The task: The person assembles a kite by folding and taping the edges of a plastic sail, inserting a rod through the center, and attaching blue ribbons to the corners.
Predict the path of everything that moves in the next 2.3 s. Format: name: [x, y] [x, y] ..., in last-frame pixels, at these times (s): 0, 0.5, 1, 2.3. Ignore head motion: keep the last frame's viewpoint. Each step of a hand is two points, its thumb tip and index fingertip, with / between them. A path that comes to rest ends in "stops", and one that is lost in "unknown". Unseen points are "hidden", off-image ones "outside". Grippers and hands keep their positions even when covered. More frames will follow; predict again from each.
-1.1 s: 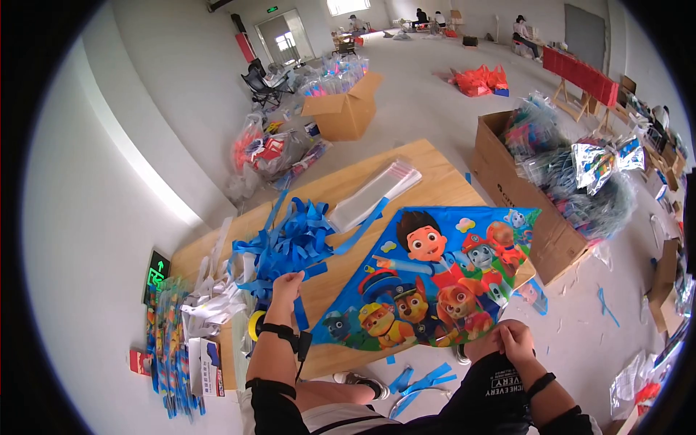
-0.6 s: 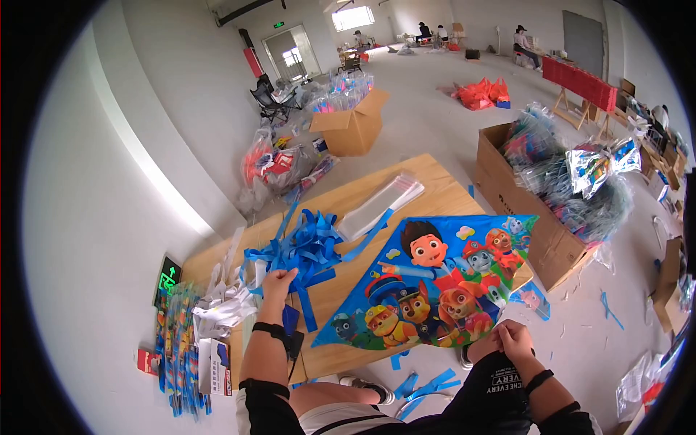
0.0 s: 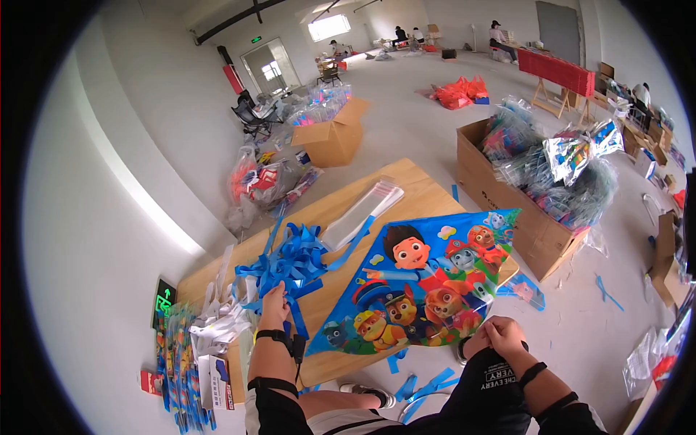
blue ribbon strip: [298, 291] [300, 290] [294, 296] [310, 412]
left hand: [284, 278]/[285, 290] [294, 293]/[289, 300] [299, 296]/[298, 302] outside
right hand: [486, 323]/[483, 331] [488, 318]/[484, 329] [485, 320]/[481, 331] outside/[345, 426]

